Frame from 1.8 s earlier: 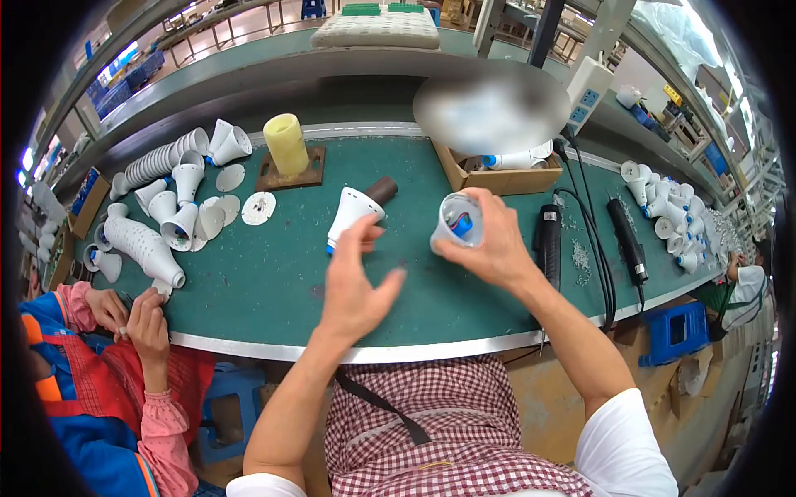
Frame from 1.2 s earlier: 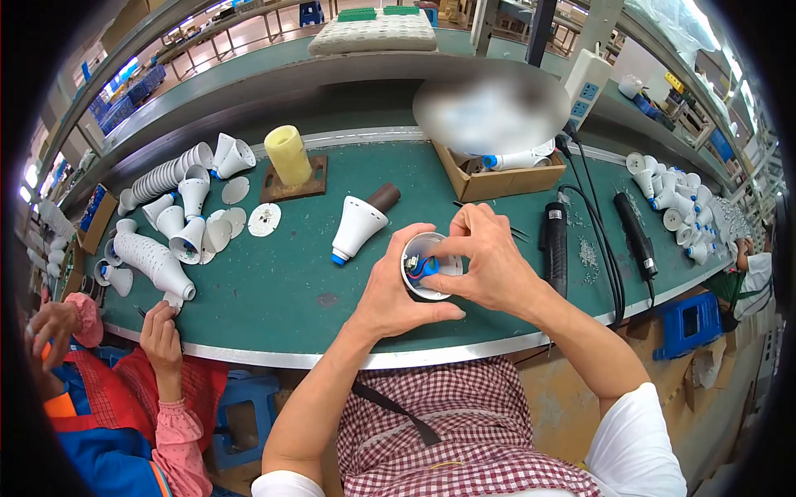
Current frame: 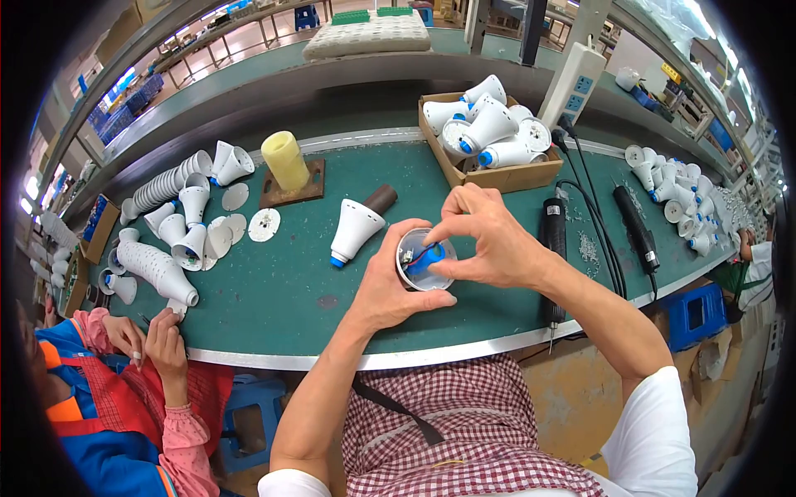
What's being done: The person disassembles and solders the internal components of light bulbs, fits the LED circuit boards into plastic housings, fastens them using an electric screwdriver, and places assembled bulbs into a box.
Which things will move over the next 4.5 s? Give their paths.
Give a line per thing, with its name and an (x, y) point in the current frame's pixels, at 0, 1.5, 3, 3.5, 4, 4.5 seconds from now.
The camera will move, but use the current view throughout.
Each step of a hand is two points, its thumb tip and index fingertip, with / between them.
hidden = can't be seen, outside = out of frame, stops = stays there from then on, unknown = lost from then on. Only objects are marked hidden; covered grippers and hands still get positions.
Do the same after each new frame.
white bulb housing without cap: (425, 261) (396, 247) (323, 205) stops
small green circuit board: (409, 258) (434, 235) (423, 235) (406, 232) stops
blue cylindrical battery: (428, 258) (408, 258) (401, 264) stops
black metal tweezers: (514, 218) (514, 218) (514, 218) (514, 218) (482, 208) (492, 189)
left hand: (454, 302)/(425, 227) (425, 270)/(389, 214) (406, 228)/(407, 226) (343, 278)/(328, 248) (382, 234)/(382, 223) (391, 240)/(394, 222)
right hand: (438, 270)/(437, 247) (458, 248)/(457, 226) (428, 244)/(426, 228) (478, 455)/(465, 441) (498, 221)/(493, 200) (481, 198)/(476, 197)

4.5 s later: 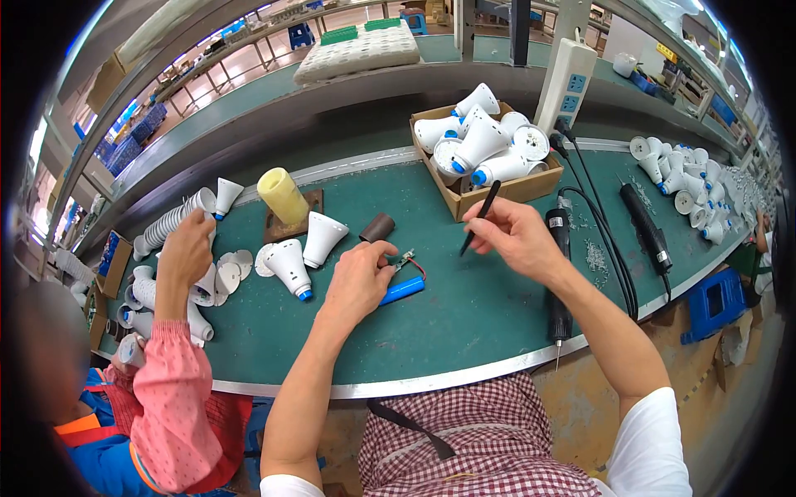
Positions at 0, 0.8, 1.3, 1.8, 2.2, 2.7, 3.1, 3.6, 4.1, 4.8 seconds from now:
small green circuit board: (403, 261) (398, 259) (397, 258) (394, 258) (392, 259) (397, 257) (396, 258) (389, 250) (382, 244) (382, 244)
black metal tweezers: (480, 217) (420, 227) (416, 227) (412, 229) (402, 233) (417, 241) (425, 229) (416, 243) (472, 162) (421, 226)
left hand: (389, 270)/(391, 252) (392, 280)/(389, 248) (392, 281)/(388, 247) (391, 282)/(385, 246) (393, 283)/(387, 244) (394, 274)/(388, 246) (393, 276)/(387, 255) (392, 272)/(383, 249) (335, 343)/(330, 329) (347, 415)/(344, 415)
right hand: (473, 223)/(468, 222) (414, 237)/(416, 226) (409, 239)/(411, 227) (406, 239)/(410, 229) (401, 243)/(400, 236) (414, 246)/(412, 241) (421, 234)/(423, 228) (413, 251)/(410, 244) (457, 174)/(454, 167) (406, 238)/(424, 233)

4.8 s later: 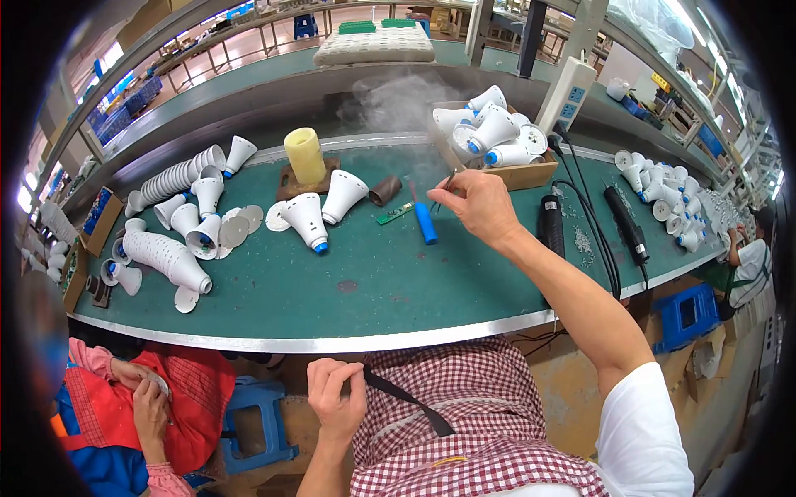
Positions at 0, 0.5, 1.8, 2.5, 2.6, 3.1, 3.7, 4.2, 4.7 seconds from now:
blue cylindrical battery: (425, 222) (420, 228) (278, 72) stops
black metal tweezers: (445, 188) (426, 195) hidden (561, 204) (563, 216) (531, 229) (507, 241) (477, 251) (448, 264)
right hand: (433, 195)/(446, 195) (414, 206)/(424, 202) unknown

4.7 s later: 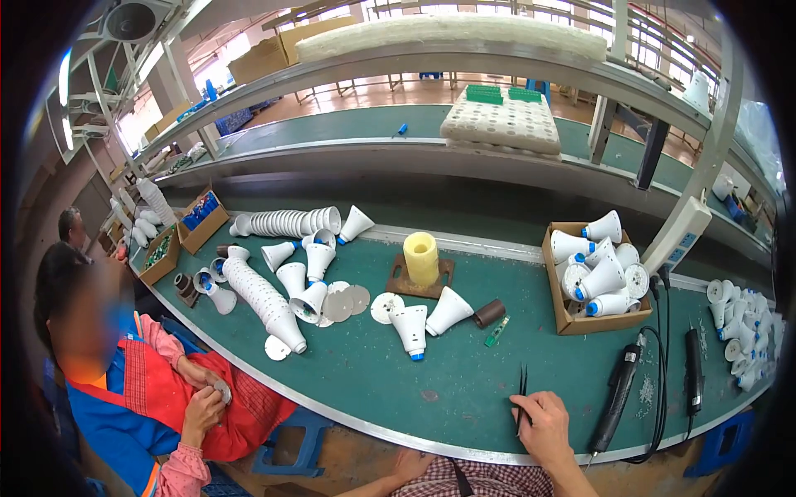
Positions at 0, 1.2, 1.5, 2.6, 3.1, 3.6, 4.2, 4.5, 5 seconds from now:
black metal tweezers: (521, 396) (529, 372) stops
right hand: (519, 413)/(517, 400) (480, 449)/(482, 448) (477, 451)/(483, 452) unknown

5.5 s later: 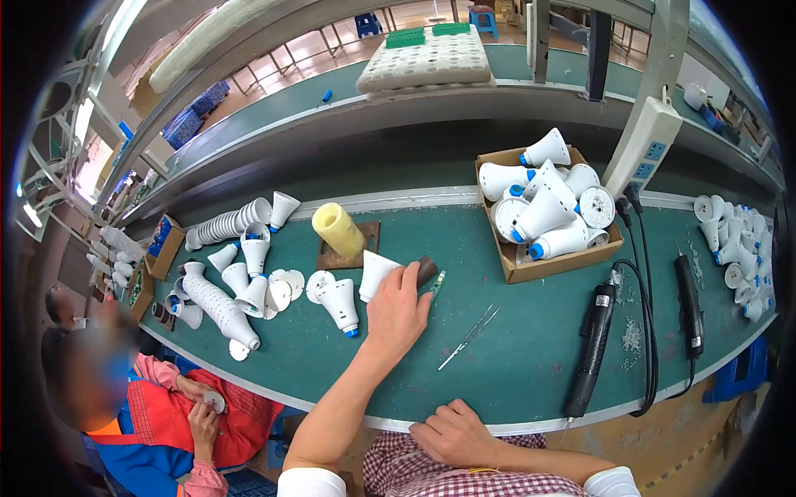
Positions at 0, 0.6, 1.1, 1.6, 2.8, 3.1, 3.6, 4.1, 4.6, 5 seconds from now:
small green circuit board: (435, 287) (424, 299) (400, 360) (378, 344) (380, 349) (367, 341) (312, 344) (300, 348) (294, 344) (293, 354)
left hand: (426, 296)/(417, 266) (421, 317)/(413, 308) (374, 341)/(376, 325) (350, 334)/(362, 328) (348, 341)/(351, 330) (323, 332)/(327, 314) (277, 340)/(279, 319) (268, 348)/(270, 323) (263, 335)/(264, 318) (260, 347)/(261, 326)
right hand: (421, 436)/(423, 432) (443, 375)/(446, 360) (389, 348)/(386, 349) (379, 363)/(376, 337) (382, 361)/(374, 324) (373, 357)/(368, 316) (316, 364)/(292, 323) (303, 366)/(279, 328) (297, 362)/(280, 322) (295, 376)/(289, 335)

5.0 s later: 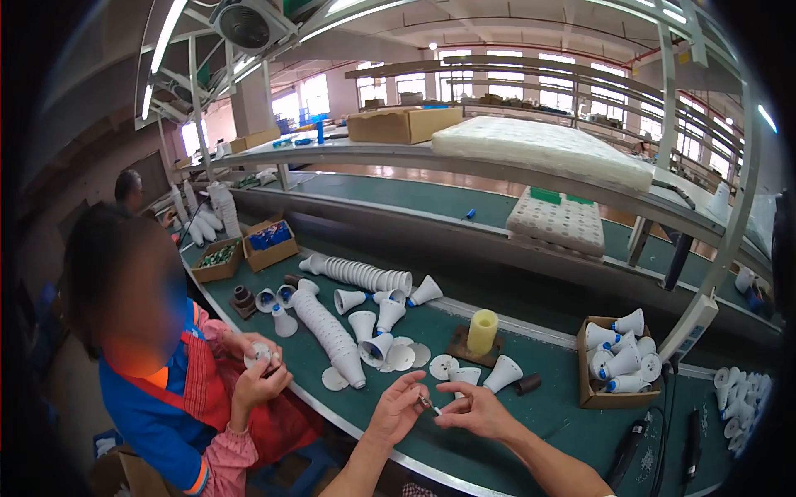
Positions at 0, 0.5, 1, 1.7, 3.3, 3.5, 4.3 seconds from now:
small green circuit board: (429, 405) (460, 407) (459, 412) (480, 418) hidden hidden hidden
left hand: (415, 389)/(421, 374) (422, 398)/(418, 389) (424, 413)/(422, 407) (426, 416)/(426, 411) unknown
right hand: (439, 420)/(439, 390) (461, 419)/(460, 401) (459, 425)/(459, 411) (483, 429)/(480, 415) unknown

